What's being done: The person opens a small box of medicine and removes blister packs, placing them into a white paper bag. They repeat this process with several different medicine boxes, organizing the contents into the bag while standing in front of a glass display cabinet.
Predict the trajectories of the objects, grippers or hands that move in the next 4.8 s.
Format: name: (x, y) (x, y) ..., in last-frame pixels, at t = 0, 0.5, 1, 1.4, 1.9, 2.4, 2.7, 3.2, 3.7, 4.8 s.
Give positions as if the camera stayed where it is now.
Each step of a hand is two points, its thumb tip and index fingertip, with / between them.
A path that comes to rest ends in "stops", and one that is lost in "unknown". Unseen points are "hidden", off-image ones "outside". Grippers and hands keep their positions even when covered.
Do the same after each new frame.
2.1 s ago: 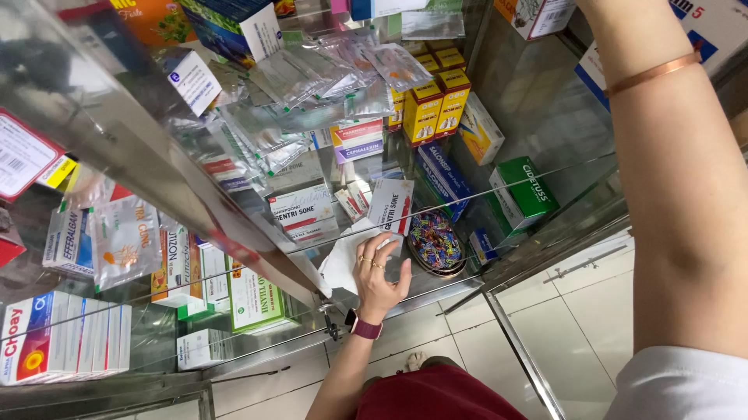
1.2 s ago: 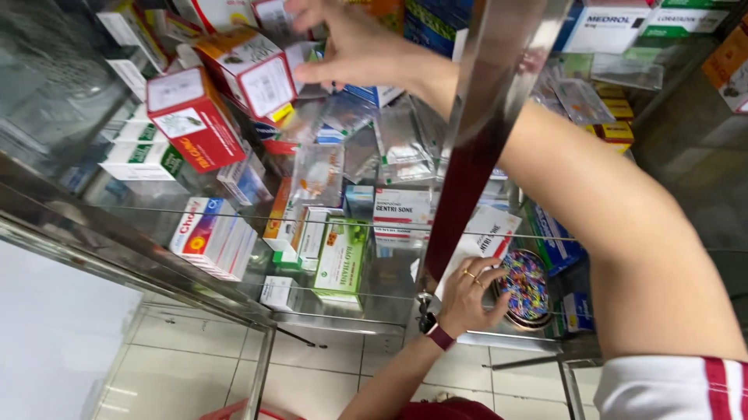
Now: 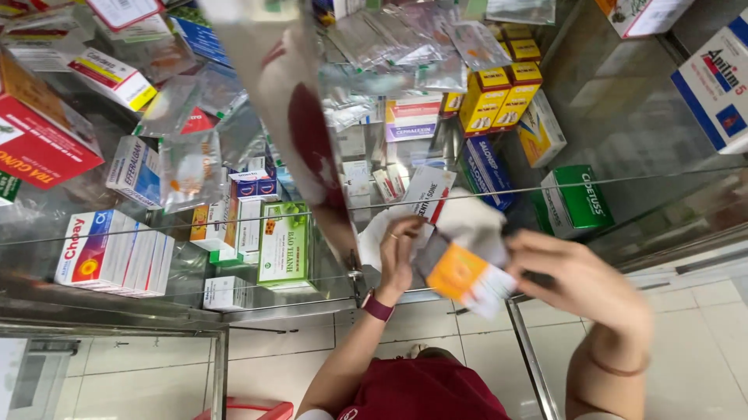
orange and white medicine box: (465, 266) (444, 214) (453, 210) (439, 209) (445, 216) (446, 230) (445, 231) (444, 235) (436, 241) (446, 234)
silver foil sachet: (520, 10) (520, 10) (520, 10) (520, 10) (520, 10) (520, 10) (508, 30) (525, 271) hidden hidden
left hand: (410, 237)/(421, 221) (426, 230)/(411, 211) (449, 246)/(448, 229) (440, 238)/(415, 216) (440, 247)/(420, 215) (443, 253)/(427, 218) (444, 256)/(425, 213) (443, 257)/(421, 215) (444, 255)/(418, 209) (443, 258)/(432, 229)
right hand: (520, 290)/(517, 276) (467, 241)/(467, 230) (455, 235)/(464, 198) (451, 231)/(460, 192) (483, 300)/(476, 238) (499, 23)/(517, 12) (515, 53)/(524, 21) (559, 262)/(543, 241) (444, 229)/(440, 219) (457, 37)/(467, 39)

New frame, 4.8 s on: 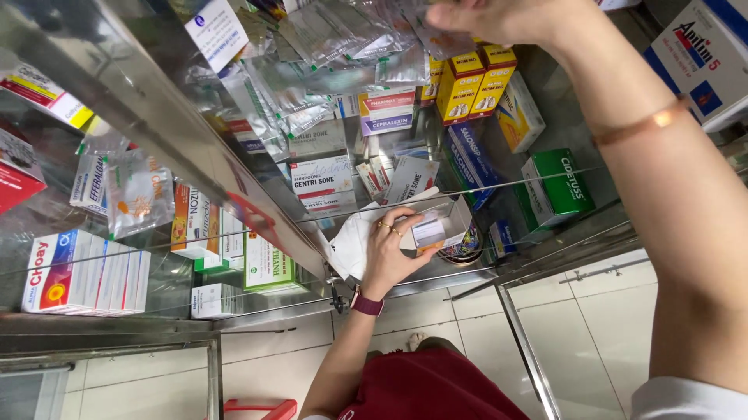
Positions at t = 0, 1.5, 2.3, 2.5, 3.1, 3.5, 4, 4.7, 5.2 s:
foil sachet with orange print: (138, 195) (138, 195) (138, 195) (129, 192) (298, 130) (381, 100) (441, 81) hidden hidden
right hand: (430, 19)/(442, 21) (436, 218)/(436, 202) (197, 153)/(160, 89) (136, 240)/(52, 163) (298, 165)/(262, 109) (376, 133)/(344, 77) (448, 126)/(435, 29) (518, 135)/(542, 110) (448, 223)/(436, 217)

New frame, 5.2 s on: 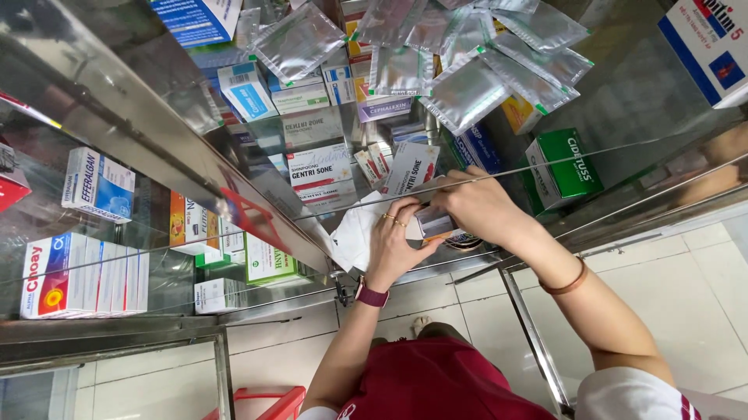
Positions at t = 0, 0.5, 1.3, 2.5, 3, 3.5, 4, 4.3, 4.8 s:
silver foil sachet: (528, 79) (528, 79) (521, 72) (439, 209) hidden hidden hidden hidden hidden
silver foil sachet: (465, 96) (465, 96) (465, 96) (465, 96) (465, 96) (465, 96) (462, 148) (481, 243) (439, 222)
left hand: (443, 237)/(419, 205) (441, 238)/(421, 211) (440, 239)/(428, 217) (437, 239)/(412, 206) (438, 238)/(417, 205) (437, 241)/(426, 224) (436, 241)/(426, 223) (432, 242)/(420, 212) (440, 241)/(415, 202)
right hand: (452, 211)/(440, 206) (440, 209)/(448, 200) (535, 100)/(564, 81) (467, 200)/(461, 196) (457, 203)/(455, 198) (454, 269)/(461, 249) (475, 195)/(476, 128) (477, 247)/(489, 211) (454, 211)/(459, 207)

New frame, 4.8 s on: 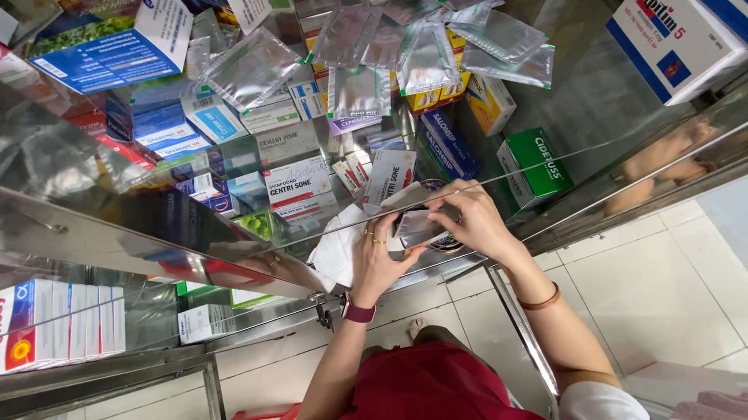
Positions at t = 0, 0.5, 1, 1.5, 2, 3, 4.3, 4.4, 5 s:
silver foil sachet: (499, 35) (499, 35) (499, 35) (499, 35) (499, 35) (499, 35) (501, 258) (483, 253) (412, 232)
left hand: (422, 248)/(394, 211) (421, 248)/(393, 212) (421, 247)/(395, 213) (421, 247)/(395, 215) (422, 248)/(396, 214) (420, 250)/(408, 235) (420, 247)/(405, 226) (421, 247)/(402, 218) (423, 247)/(397, 211)
right hand: (433, 217)/(438, 212) (440, 222)/(431, 215) (433, 223)/(429, 219) (429, 218)/(420, 205) (425, 230)/(421, 205) (420, 233)/(419, 201) (537, 225)/(533, 219) (479, 250)/(481, 244) (419, 229)/(416, 221)

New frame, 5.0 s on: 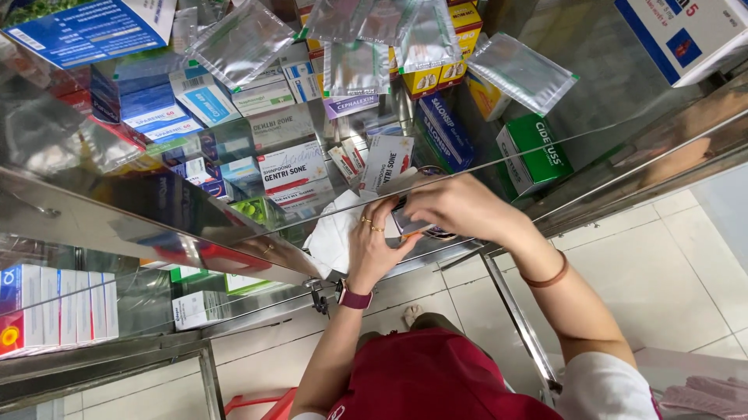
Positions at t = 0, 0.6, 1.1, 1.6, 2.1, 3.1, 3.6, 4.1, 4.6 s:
silver foil sachet: (522, 72) (522, 72) (522, 72) (522, 72) (449, 219) (419, 214) (408, 219) hidden hidden
right hand: (416, 216)/(413, 208) (422, 220)/(411, 212) (421, 219)/(406, 198) (484, 188)/(541, 95) (459, 230)/(459, 189) (435, 200)/(438, 193) (419, 218)/(424, 206) (418, 216)/(412, 201) (430, 279)/(446, 250)

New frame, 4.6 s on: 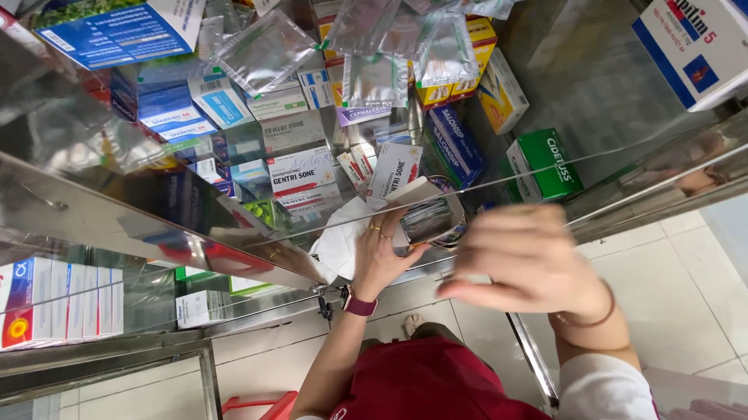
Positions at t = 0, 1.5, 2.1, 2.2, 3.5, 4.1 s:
silver foil sachet: (445, 50) (428, 222) (415, 223) (414, 223) hidden hidden
silver foil sachet: (375, 81) (375, 81) (375, 81) (375, 81) (375, 81) (471, 211)
right hand: (443, 285)/(460, 256) (444, 214)/(440, 202) (429, 229)/(429, 216) (427, 231)/(429, 221) (405, 252)/(416, 152) (489, 234)/(496, 228)

